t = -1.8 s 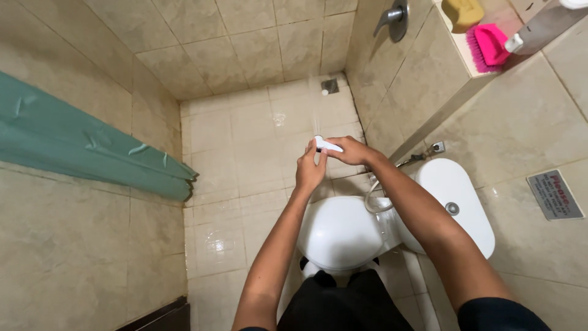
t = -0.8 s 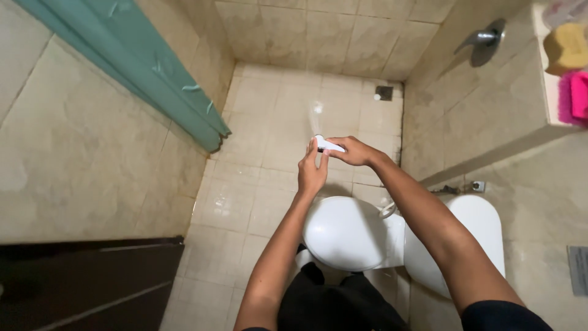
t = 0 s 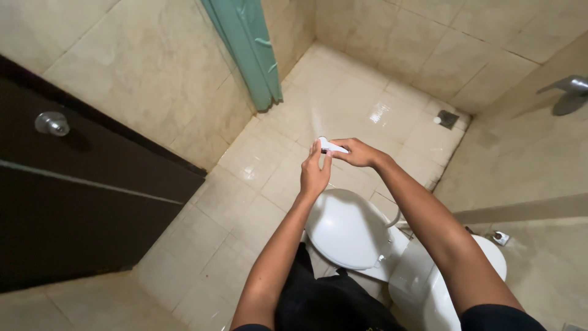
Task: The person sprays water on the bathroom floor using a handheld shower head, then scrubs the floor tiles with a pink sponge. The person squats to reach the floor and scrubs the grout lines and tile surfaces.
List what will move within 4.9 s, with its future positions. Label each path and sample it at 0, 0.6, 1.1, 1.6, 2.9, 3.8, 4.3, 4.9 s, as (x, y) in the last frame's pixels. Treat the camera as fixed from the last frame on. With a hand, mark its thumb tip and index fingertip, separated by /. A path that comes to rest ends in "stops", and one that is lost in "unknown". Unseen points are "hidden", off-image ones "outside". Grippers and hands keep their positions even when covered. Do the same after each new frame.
white handheld sprayer with hose: (330, 145) (297, 163) (304, 163) (331, 158) (408, 191) (437, 177) (462, 148) (470, 121)
left hand: (330, 153)/(319, 140) (298, 171)/(286, 158) (304, 170)/(294, 157) (331, 165)/(321, 151) (405, 196)/(401, 179) (432, 188)/(429, 165) (461, 158)/(459, 135) (459, 129)/(469, 118)
right hand: (330, 153)/(323, 145) (297, 171)/(294, 166) (304, 171)/(300, 164) (331, 166)/(326, 158) (402, 197)/(400, 191) (429, 188)/(437, 173) (445, 159)/(468, 146) (468, 132)/(492, 116)

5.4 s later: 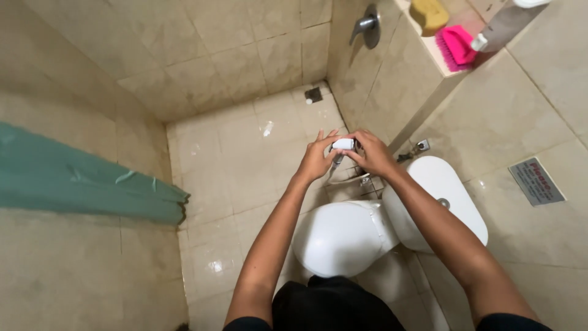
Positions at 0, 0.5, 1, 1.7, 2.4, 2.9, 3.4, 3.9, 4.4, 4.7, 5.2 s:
white handheld sprayer with hose: (343, 145) (371, 130) (378, 132) (371, 145) (388, 161) (406, 167) (425, 168) (436, 169) (427, 172) stops
left hand: (339, 152)/(342, 137) (367, 143)/(364, 121) (364, 141)/(369, 112) (350, 154)/(359, 127) (366, 167)/(379, 142) (384, 166)/(404, 149) (403, 168)/(424, 155) (418, 170)/(438, 154) (417, 173)/(434, 156) (413, 174)/(431, 159) (413, 177)/(432, 163)
right hand: (342, 153)/(347, 139) (371, 129)/(382, 121) (370, 123)/(384, 115) (354, 133)/(363, 128) (375, 149)/(386, 143) (401, 151)/(411, 148) (427, 154)/(437, 146) (441, 158)/(452, 151) (435, 163)/(443, 157) stops

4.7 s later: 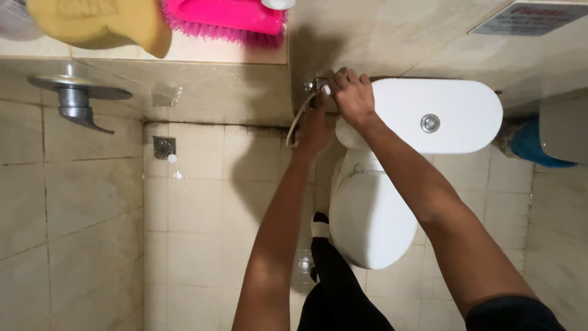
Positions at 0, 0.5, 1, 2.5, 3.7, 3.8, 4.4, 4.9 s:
white handheld sprayer with hose: (326, 89) (328, 89) (328, 90) (316, 19) stops
left hand: (329, 120)/(321, 87) (331, 119)/(325, 86) (338, 123)/(323, 88) (123, 193)/(84, 174) (39, 180)/(5, 164) (39, 182)/(6, 167) (59, 202)/(31, 187) (91, 199)/(66, 186)
right hand: (333, 90)/(332, 82) (333, 91)/(332, 81) (334, 96)/(334, 80) (181, 167)/(167, 129) (58, 135)/(33, 109) (58, 137)/(34, 112) (75, 162)/(54, 135) (98, 175)/(76, 152)

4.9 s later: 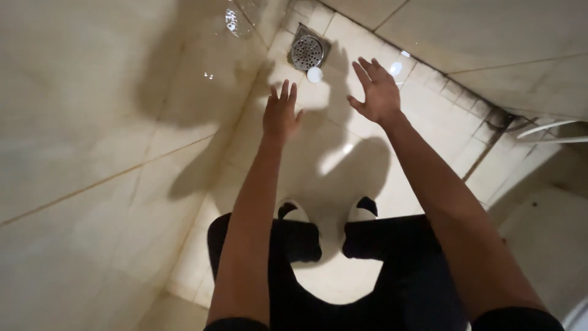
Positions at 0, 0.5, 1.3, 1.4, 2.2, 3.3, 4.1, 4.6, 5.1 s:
small round white cap: (314, 74) (314, 74) (322, 84) (319, 90) (308, 92) hidden hidden hidden hidden
left hand: (301, 112)/(293, 83) (318, 118)/(315, 90) (328, 109)/(318, 85) (328, 112)/(317, 85) (327, 104)/(318, 48) outside outside outside unknown
right hand: (350, 100)/(355, 62) (331, 110)/(332, 77) (326, 108)/(330, 81) (323, 106)/(329, 80) (332, 90)/(343, 40) outside unknown

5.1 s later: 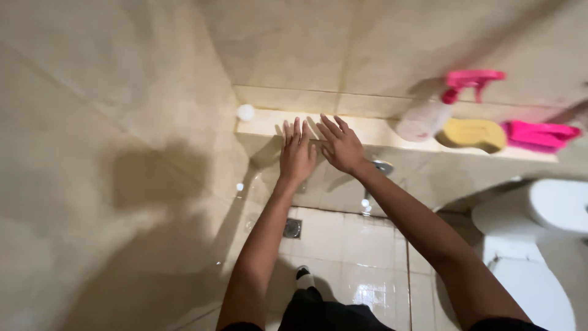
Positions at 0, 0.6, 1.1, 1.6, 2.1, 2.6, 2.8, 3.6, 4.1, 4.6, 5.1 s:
pink scrub brush: (538, 135) (538, 135) (538, 135) (529, 123) (535, 136) (533, 162) (539, 186) (515, 241) (483, 257) (470, 273) (477, 286)
left hand: (313, 146)/(304, 121) (431, 173)/(442, 144) (494, 169)/(511, 141) (505, 148)/(521, 119) (507, 137)/(520, 119) (517, 159)/(534, 150) (523, 186)/(542, 178) (513, 258)/(535, 248) (468, 277)/(491, 262) (453, 294)/(475, 278) (462, 306)/(484, 289)
right hand: (322, 149)/(318, 124) (440, 171)/(450, 149) (512, 162)/(534, 142) (518, 142)/(536, 122) (522, 151)/(541, 129) (537, 181)/(562, 164) (546, 206)/(562, 192) (523, 261)/(533, 253) (486, 273)/(499, 269) (471, 288)/(479, 288) (483, 300)/(490, 296)

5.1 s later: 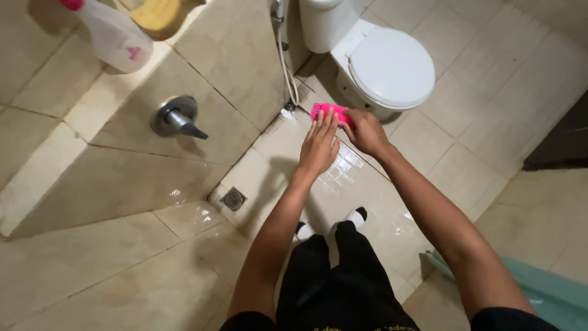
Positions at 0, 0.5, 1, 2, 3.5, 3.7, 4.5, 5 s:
pink scrub brush: (333, 115) (345, 117) (347, 123) (357, 144) (324, 111) (325, 116) (337, 135) (315, 112)
left hand: (339, 140)/(336, 113) (348, 141)/(346, 116) (350, 147)/(349, 123) (360, 162)/(359, 145) (325, 126)/(323, 111) (327, 133)/(324, 117) (341, 147)/(338, 138) (319, 120)/(316, 113)
right hand: (340, 123)/(342, 114) (350, 127)/(359, 125) (352, 133)/(357, 128) (363, 152)/(363, 147) (328, 116)/(328, 114) (328, 123)/(328, 121) (341, 144)/(341, 140) (319, 120)/(320, 117)

